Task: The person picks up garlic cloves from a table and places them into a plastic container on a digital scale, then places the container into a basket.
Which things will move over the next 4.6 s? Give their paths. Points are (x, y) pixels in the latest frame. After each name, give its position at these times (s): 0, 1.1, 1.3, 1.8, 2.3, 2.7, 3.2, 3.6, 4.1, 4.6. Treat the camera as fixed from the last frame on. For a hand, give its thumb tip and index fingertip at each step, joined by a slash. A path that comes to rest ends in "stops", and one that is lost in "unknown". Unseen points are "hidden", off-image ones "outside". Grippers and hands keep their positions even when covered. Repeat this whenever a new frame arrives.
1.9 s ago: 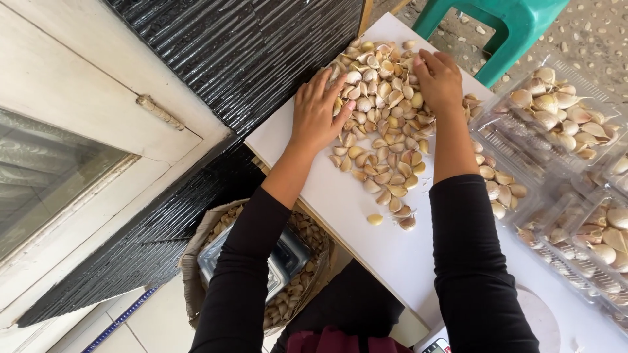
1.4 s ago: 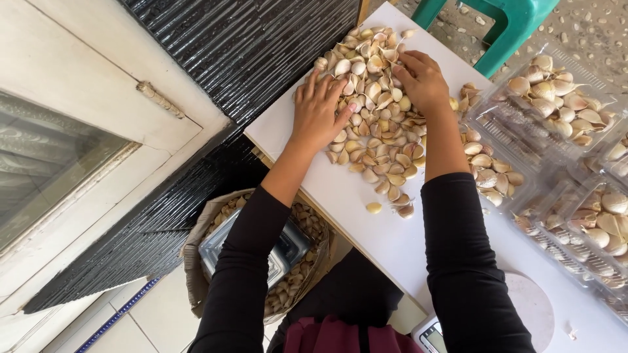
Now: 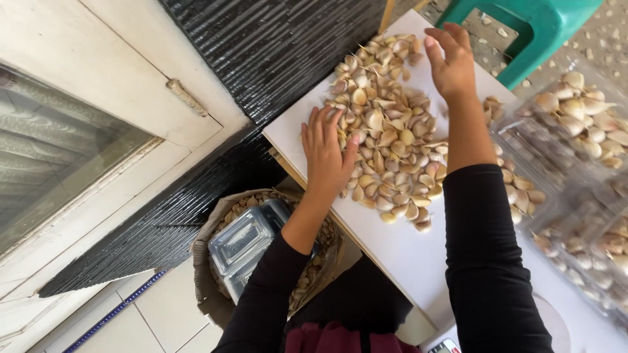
pile of loose garlic cloves: (388, 132) (382, 146) (375, 142) (377, 149) (383, 145) (377, 144) (373, 145) (372, 135) (377, 138) (377, 138)
left hand: (355, 135)/(343, 112) (350, 129)/(326, 102) (352, 129)/(327, 102) (357, 125)/(335, 94) (361, 130)/(345, 103) (360, 130)/(346, 104) (362, 134)/(348, 105) (436, 171)/(455, 143) (472, 156)/(507, 113) (467, 139)/(490, 114)
right hand: (429, 41)/(427, 31) (362, 75)/(355, 69) (370, 57)/(368, 43) (371, 68)/(365, 61) (441, 89)/(482, 89) (409, 102)/(443, 109) (403, 116)/(438, 128) (522, 160)/(551, 141) (552, 198)/(569, 174) (579, 191)/(565, 188)

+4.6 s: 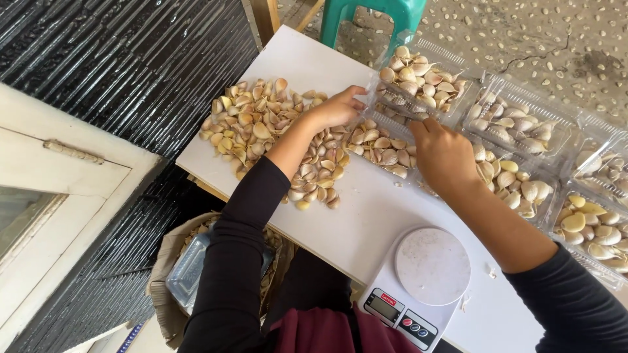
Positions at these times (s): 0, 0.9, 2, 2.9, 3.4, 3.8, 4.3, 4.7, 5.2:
pile of loose garlic cloves: (273, 135) (273, 135) (273, 135) (273, 135) (283, 155) stops
clear plastic container filled with garlic: (385, 147) (377, 148) (379, 148) (332, 130) (309, 126) (297, 122) (287, 122) (272, 116) (258, 134)
left hand: (351, 117)/(364, 92) (333, 125)/(342, 110) (358, 130)/(346, 131) (310, 130)/(308, 113) (286, 126)/(281, 111) (272, 125)/(267, 108) (259, 127)/(255, 111) (247, 123)/(242, 107) (236, 144)/(232, 123)
right hand: (426, 135)/(418, 136) (397, 168)/(394, 161) (378, 218)/(375, 177) (366, 162)/(375, 139) (347, 148)/(358, 131) (333, 144)/(345, 122) (322, 129)/(330, 100) (326, 120)/(319, 121) (281, 94)/(274, 85)

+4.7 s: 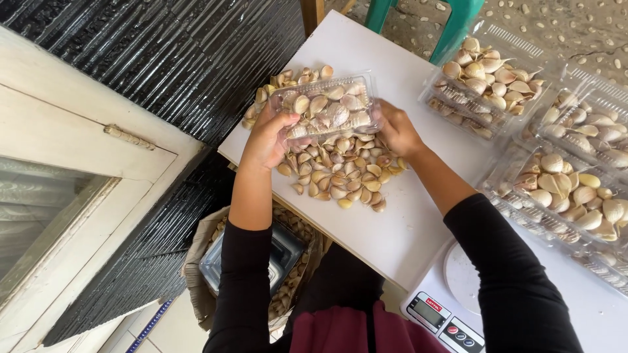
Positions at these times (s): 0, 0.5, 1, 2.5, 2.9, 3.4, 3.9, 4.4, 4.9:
pile of loose garlic cloves: (329, 149) (328, 154) (311, 126) (305, 125) (319, 137) stops
clear plastic container filled with garlic: (325, 109) (307, 127) (320, 142) (354, 156) (371, 161) (415, 147) (396, 101) (395, 65) (392, 64)
left hand: (299, 115)/(293, 97) (285, 136)/(281, 114) (292, 150)/(288, 129) (328, 159)/(325, 132) (356, 165)/(344, 130) (392, 146)/(380, 140) (376, 85)/(354, 92) (375, 54)/(362, 54) (369, 64)/(357, 48)
right hand: (375, 115)/(365, 115) (331, 85)/(323, 74) (338, 72)/(318, 73) (380, 146)/(370, 128) (405, 167)/(402, 149) (444, 169)/(450, 150) (449, 167)/(441, 151) (434, 172)/(430, 163) (392, 126)/(405, 100)

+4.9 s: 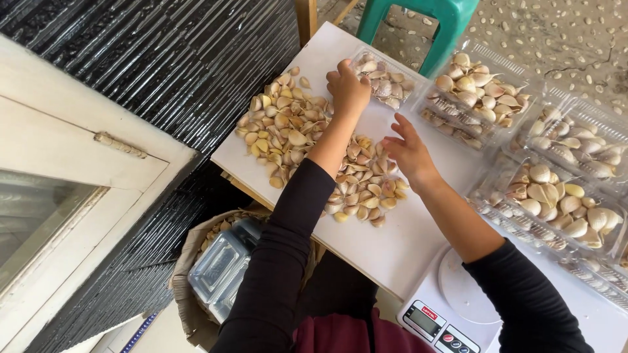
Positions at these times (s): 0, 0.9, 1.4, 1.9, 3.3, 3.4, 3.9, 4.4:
clear plastic container filled with garlic: (385, 80) (380, 74) (379, 74) (380, 73) (383, 134) stops
left hand: (361, 79)/(350, 63) (364, 79)/(350, 58) (363, 80)/(351, 58) (362, 80)/(349, 58) (341, 232)/(338, 204) (335, 251)/(333, 229) (253, 303)/(245, 289) (254, 312)/(254, 300)
right hand: (385, 141)/(397, 115) (388, 129)/(403, 109) (387, 130)/(404, 109) (386, 129)/(400, 108) (363, 239)/(349, 214) (358, 250)/(346, 224) (268, 307)/(252, 297) (260, 295)/(245, 285)

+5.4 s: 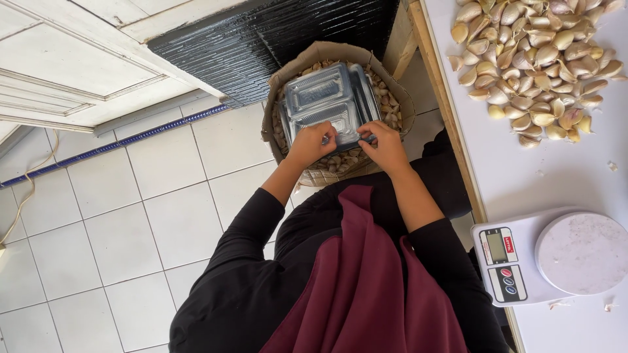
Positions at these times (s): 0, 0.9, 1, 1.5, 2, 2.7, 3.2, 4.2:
empty clear plastic clamshell container: (321, 106) (322, 106) (322, 106) (324, 105) (320, 84) (447, 107) outside outside
left hand: (334, 139)/(330, 139) (339, 139)/(338, 137) (339, 139)/(337, 137) (326, 115)/(323, 113) (277, 82)/(287, 84) (439, 172)/(457, 179) (622, 225)/outside (612, 215)/outside
right hand: (361, 141)/(358, 132) (359, 141)/(352, 134) (358, 142)/(351, 136) (360, 147)/(353, 135) (361, 145)/(354, 134) (504, 182)/(471, 111) outside outside

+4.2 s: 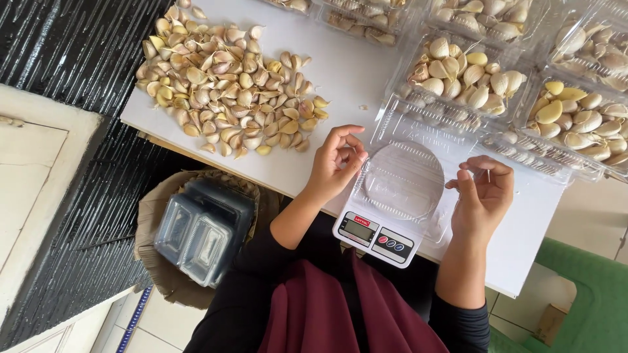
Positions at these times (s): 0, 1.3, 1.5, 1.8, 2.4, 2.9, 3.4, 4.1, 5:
empty clear plastic clamshell container: (407, 176) (396, 176) (401, 160) (394, 182) (383, 179) (388, 183) (387, 183) (388, 173) (403, 181)
handful of garlic cloves: hidden hidden hidden hidden (276, 89) (279, 92) (284, 90) (296, 89) (405, 157)
left hand: (365, 156)/(361, 131) (357, 159)/(361, 146) (348, 158)/(359, 156) (358, 160)/(361, 155) (352, 154)/(354, 151) (357, 157)/(361, 146) (358, 158)/(363, 146) (357, 156)/(362, 147) (370, 174)/(370, 164)
right hand: (462, 169)/(479, 166) (415, 181)/(428, 174) (301, 185)/(283, 159) (278, 145)/(244, 93) (278, 118)/(266, 90) (280, 108)/(274, 95) (285, 106)/(278, 93) (284, 95)/(284, 88) (403, 144)/(403, 139)

